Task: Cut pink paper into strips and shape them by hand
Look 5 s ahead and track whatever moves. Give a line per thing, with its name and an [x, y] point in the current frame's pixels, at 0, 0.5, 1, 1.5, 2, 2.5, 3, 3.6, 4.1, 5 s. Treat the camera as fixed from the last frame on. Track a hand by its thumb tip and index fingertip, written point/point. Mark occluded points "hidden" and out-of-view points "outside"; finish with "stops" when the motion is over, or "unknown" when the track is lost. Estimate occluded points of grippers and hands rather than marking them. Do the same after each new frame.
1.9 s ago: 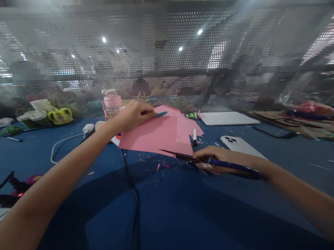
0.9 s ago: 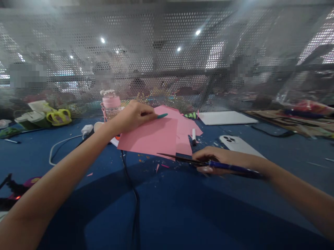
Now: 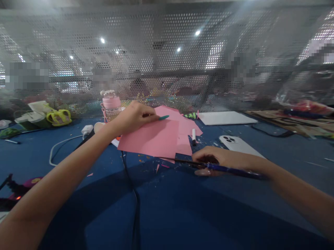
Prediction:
blue-handled scissors: [206, 165] [205, 165] [205, 164] [204, 164] [204, 164] [194, 149] [201, 136] [201, 136] [201, 135] hidden
folded pink paper sheet: [151, 138] [151, 138] [151, 137] [151, 137] [150, 134] [152, 125] [153, 122] [155, 120] [155, 119] [168, 117]
left hand: [160, 117]/[149, 125] [160, 117]/[148, 125] [159, 116]/[147, 124] [161, 116]/[147, 124] [157, 115]/[148, 123] [149, 108]/[145, 113] unknown
right hand: [194, 178]/[210, 173] [192, 176]/[210, 170] [193, 176]/[210, 171] [194, 177]/[211, 171] [193, 177]/[210, 168] [193, 153]/[198, 154] [198, 140]/[207, 143] [199, 139]/[207, 141] [200, 137]/[205, 139] unknown

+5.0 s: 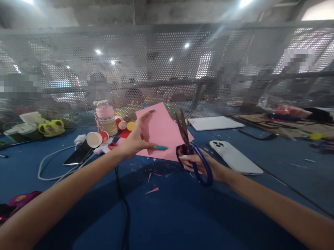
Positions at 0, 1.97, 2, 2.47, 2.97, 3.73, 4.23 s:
folded pink paper sheet: [158, 127] [132, 149] [133, 149] [135, 150] [135, 150] stops
left hand: [160, 147]/[153, 112] [136, 156]/[129, 139] [137, 157]/[130, 140] [137, 157]/[131, 141] [138, 157]/[131, 141] [140, 157]/[133, 142] [140, 159]/[132, 142]

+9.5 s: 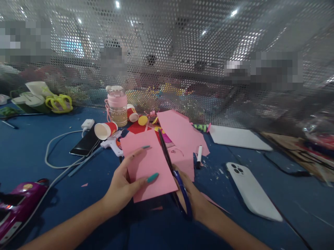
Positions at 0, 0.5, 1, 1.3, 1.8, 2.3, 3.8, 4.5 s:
blue-handled scissors: [174, 174] [175, 176] [175, 178] [176, 178] [175, 178] [176, 178] [174, 171] [186, 156]
folded pink paper sheet: [149, 165] [147, 163] [147, 163] [147, 163] [147, 163] [147, 163] [143, 160] [142, 164]
left hand: [153, 175]/[144, 149] [149, 173]/[141, 147] [149, 173]/[141, 147] [150, 173]/[141, 148] [149, 174]/[141, 147] [149, 173]/[141, 147] [147, 170]/[140, 146] [146, 167]/[143, 152]

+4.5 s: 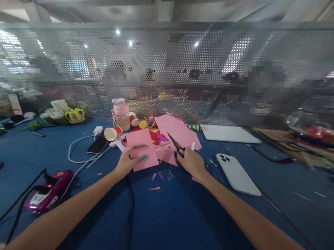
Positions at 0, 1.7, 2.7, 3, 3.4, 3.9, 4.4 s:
blue-handled scissors: [179, 149] [186, 152] [199, 160] stops
folded pink paper sheet: [142, 149] hidden [163, 169] [159, 168] [159, 167] [157, 168] [159, 175]
clear plastic set square: [163, 147] [163, 147] [159, 147] [158, 146] [156, 147] [143, 118] [159, 159]
right hand: [178, 152]/[184, 153] [187, 152]/[188, 144] [173, 159]/[172, 149] [151, 192]/[149, 170] [150, 191]/[147, 165] [149, 185]/[148, 162] [161, 166]/[158, 159]

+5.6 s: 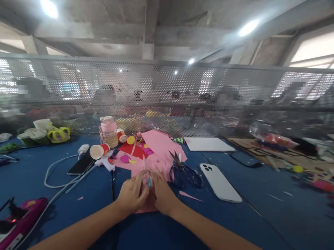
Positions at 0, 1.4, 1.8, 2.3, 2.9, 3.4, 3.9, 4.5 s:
blue-handled scissors: [183, 172] [186, 169] [194, 173] [196, 177] stops
folded pink paper sheet: [148, 197] [148, 197] [148, 197] [136, 188] [138, 189] [139, 187] [139, 189] [137, 189]
clear plastic set square: [146, 174] [144, 182] [142, 178] [132, 173] [136, 181] [140, 180] [142, 182] [140, 180]
left hand: [145, 183]/[148, 173] [154, 194]/[140, 164] [146, 187]/[137, 158] [132, 174]/[132, 162] [142, 201]/[142, 176] [144, 203]/[144, 179] [143, 217]/[147, 182] [126, 214]/[141, 181]
right hand: [150, 189]/[143, 172] [183, 164]/[194, 161] [176, 166]/[175, 159] [179, 165]/[176, 162] [171, 168]/[163, 165] [150, 199]/[148, 177] [155, 191]/[151, 176] [159, 186]/[157, 191]

